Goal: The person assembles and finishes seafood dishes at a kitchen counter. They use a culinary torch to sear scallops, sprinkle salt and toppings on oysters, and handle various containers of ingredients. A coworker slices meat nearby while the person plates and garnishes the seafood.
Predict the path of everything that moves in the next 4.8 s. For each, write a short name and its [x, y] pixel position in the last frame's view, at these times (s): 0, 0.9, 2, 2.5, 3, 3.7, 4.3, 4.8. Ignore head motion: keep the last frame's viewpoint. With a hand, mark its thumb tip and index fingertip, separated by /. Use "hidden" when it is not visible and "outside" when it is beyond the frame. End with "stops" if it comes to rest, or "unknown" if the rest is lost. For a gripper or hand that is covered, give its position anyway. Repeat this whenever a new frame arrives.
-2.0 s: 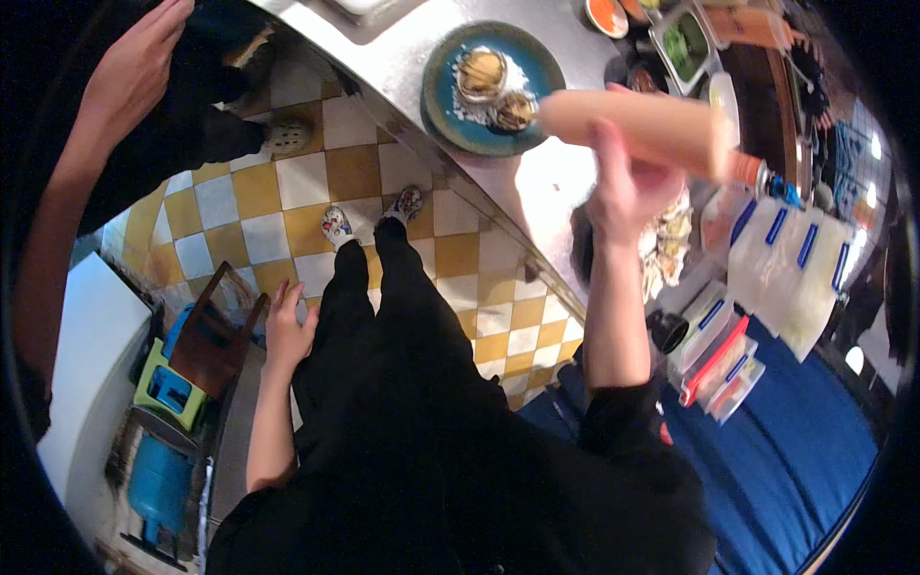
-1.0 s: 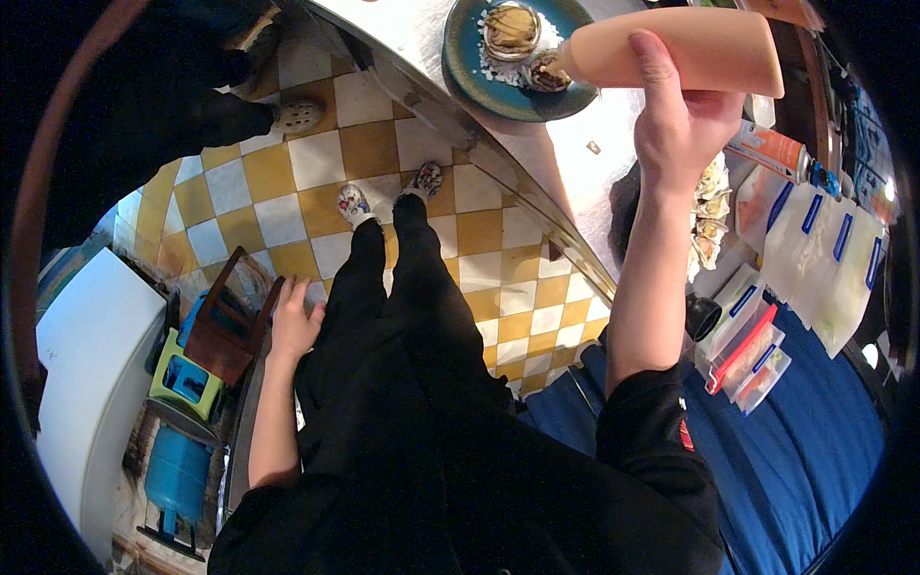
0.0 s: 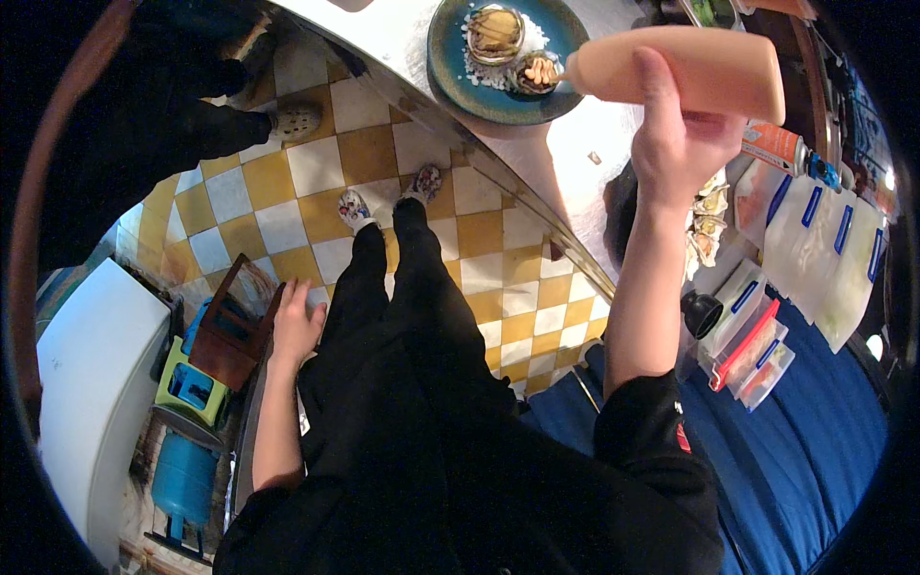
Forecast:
peach sauce squeeze bottle: [677, 70] outside outside [677, 5] outside outside hidden hidden
left hand: [320, 307]/[309, 281] [320, 309]/[309, 284] [321, 305]/[311, 280] [325, 297]/[315, 270] [325, 302]/[315, 275] [328, 280]/[318, 255] [429, 84]/[424, 49] [409, 92]/[396, 61]
right hand: [649, 45]/[688, 37] outside outside outside outside outside unknown

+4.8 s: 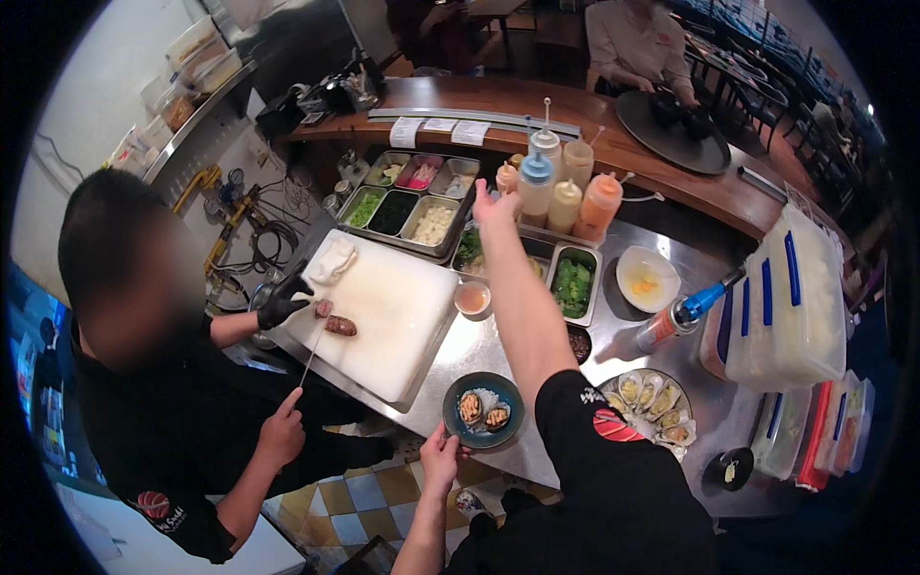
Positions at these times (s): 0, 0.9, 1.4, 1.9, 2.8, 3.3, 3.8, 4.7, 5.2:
blue culinary torch with orange gas canister: [658, 329] [668, 304] [590, 471] [546, 507] [530, 509] [537, 511] [536, 507] [492, 527] [478, 527]
left hand: [453, 438]/[445, 420] [465, 433]/[455, 421] [574, 512]/[595, 502] [540, 530]/[550, 513] [550, 541]/[533, 543] [548, 549]/[539, 547] [548, 549]/[536, 550] [495, 536]/[468, 547] [488, 531]/[448, 531]
right hand: [514, 189]/[506, 182] [656, 288]/[694, 279] [570, 471]/[594, 411] [547, 530]/[545, 493] [540, 545]/[536, 501] [545, 553]/[544, 501] [545, 554]/[543, 501] [497, 543]/[507, 500] [482, 543]/[496, 499]

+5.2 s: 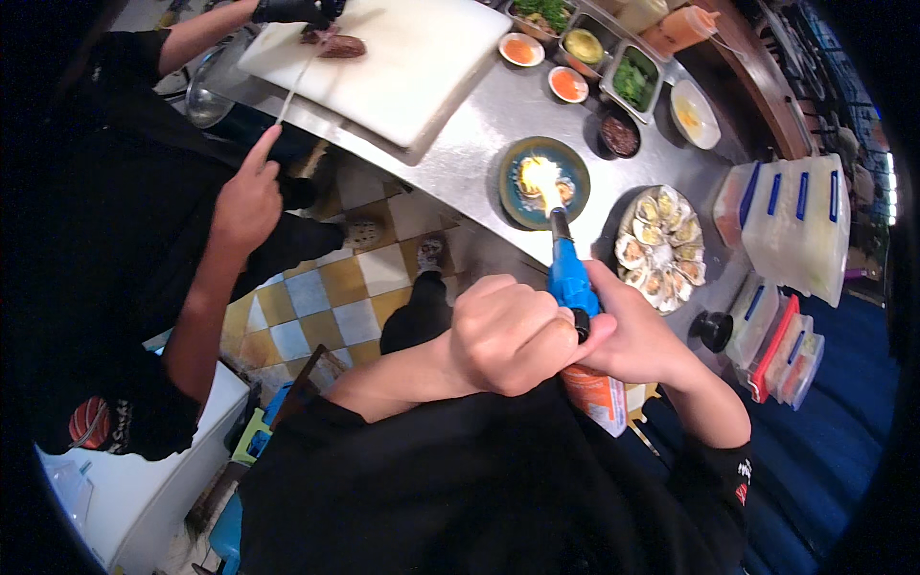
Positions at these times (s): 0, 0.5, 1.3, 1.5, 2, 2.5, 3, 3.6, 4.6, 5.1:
blue culinary torch with orange gas canister: [578, 316] [558, 319] [539, 313] [540, 313] [545, 316] [543, 316] [549, 320] [605, 329] [662, 306] [653, 298]
left hand: [592, 322]/[557, 322] [566, 323]/[525, 321] [546, 310]/[503, 313] [546, 311]/[502, 314] [549, 317]/[511, 317] [549, 316]/[514, 319] [551, 322]/[522, 326] [617, 347]/[608, 314] [657, 355]/[690, 316] [664, 339]/[676, 301]
right hand: [562, 344]/[567, 282] [545, 342]/[553, 284] [539, 330]/[553, 283] [538, 331]/[552, 283] [539, 333]/[552, 287] [541, 336]/[550, 287] [540, 341]/[551, 294] [578, 345]/[584, 281] [657, 322]/[636, 259] [643, 340]/[616, 276]

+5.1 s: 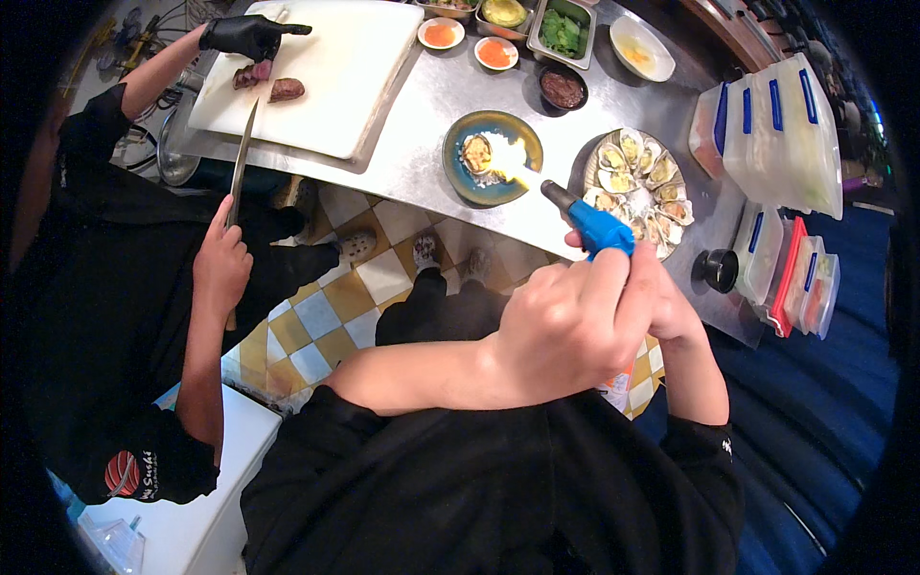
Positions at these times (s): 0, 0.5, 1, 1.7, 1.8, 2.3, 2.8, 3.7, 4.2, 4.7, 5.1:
blue culinary torch with orange gas canister: [612, 252] [561, 291] [573, 285] [590, 298] [590, 297] [750, 228] [702, 102] [705, 82] stops
glass seasoning shaker with metal lid: hidden hidden hidden hidden hidden hidden hidden hidden outside outside [647, 121]
left hand: [633, 295]/[634, 250] [558, 318]/[548, 303] [562, 304]/[551, 294] [571, 324]/[569, 319] [571, 337]/[572, 327] [630, 400]/[656, 362] [684, 525]/[698, 478] [628, 32]/[627, 18] outside outside [645, 141]/[653, 82]
right hand: [611, 300]/[574, 236] [533, 323]/[526, 262] [547, 313]/[542, 258] [556, 323]/[548, 265] [561, 324]/[552, 265] [690, 210]/[700, 159] [686, 71]/[714, 67] [689, 74]/[694, 79] [682, 151]/[714, 149] [642, 181]/[656, 157] [629, 184]/[679, 127]

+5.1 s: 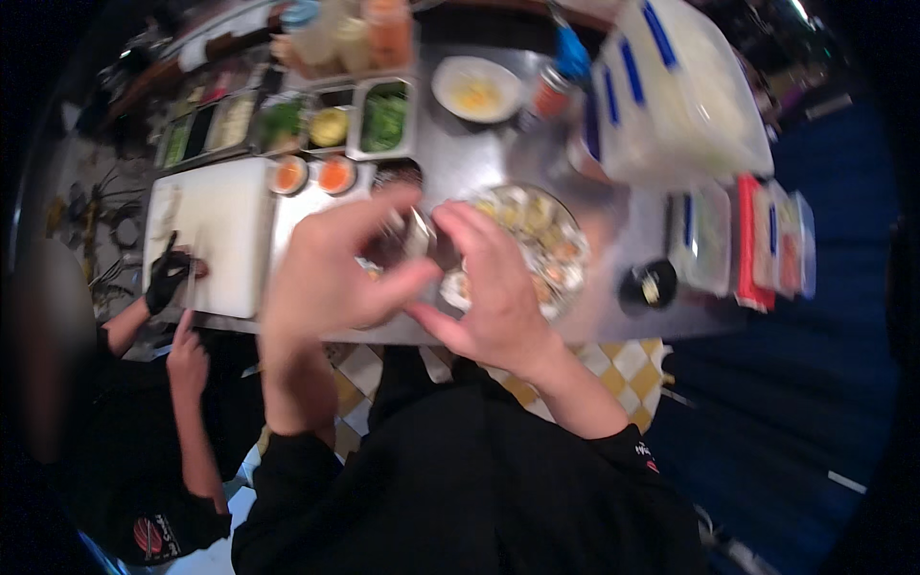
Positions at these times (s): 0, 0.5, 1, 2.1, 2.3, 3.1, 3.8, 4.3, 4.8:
glass seasoning shaker with metal lid: [408, 236] [543, 373] [642, 296] [604, 249] [605, 255] [602, 281] [583, 299] [580, 300] [557, 311]
left hand: [414, 258]/[404, 185] [552, 400]/[539, 345] [425, 431]/[415, 411] [400, 427]/[390, 407] [399, 427]/[390, 407] [396, 425]/[385, 404] [398, 428]/[389, 404] [396, 429]/[386, 406] [393, 432]/[383, 410]
right hand: [434, 295]/[455, 216] [525, 388]/[547, 345] [621, 300]/[649, 275] [611, 256]/[597, 235] [612, 258]/[600, 238] [608, 282]/[598, 269] [590, 300]/[576, 283] [588, 306]/[574, 288] [567, 310]/[548, 298]

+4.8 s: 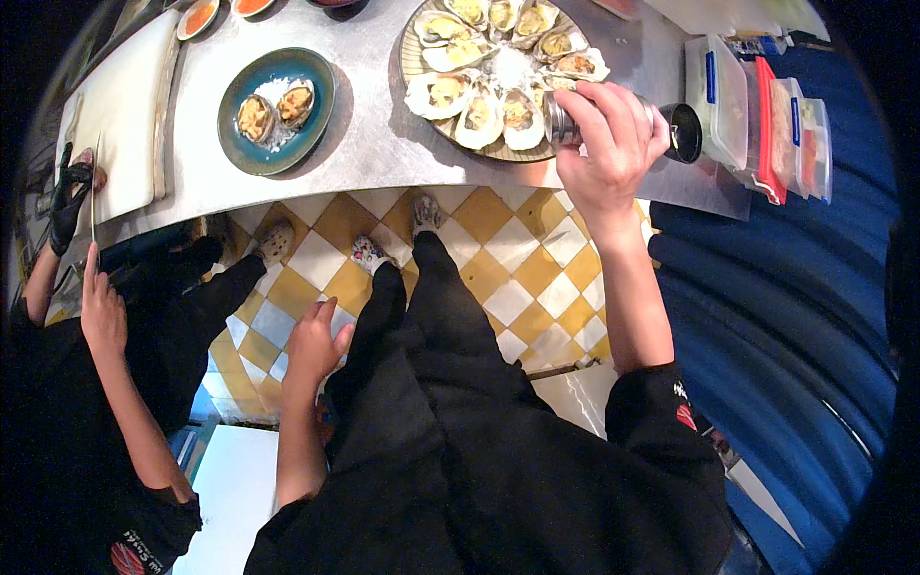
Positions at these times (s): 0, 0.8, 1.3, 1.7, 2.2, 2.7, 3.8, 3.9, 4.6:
glass seasoning shaker with metal lid: [569, 119] [523, 103] [493, 74] [525, 46] [511, 28] [493, 2] [582, 22] [581, 21] [624, 63]
right hand: [581, 123]/[557, 96] [546, 111]/[517, 78] [519, 83]/[481, 52] [531, 59]/[514, 21] [528, 35]/[490, 5] [507, 6]/outside [589, 28]/outside [591, 29]/outside [626, 70]/[622, 39]

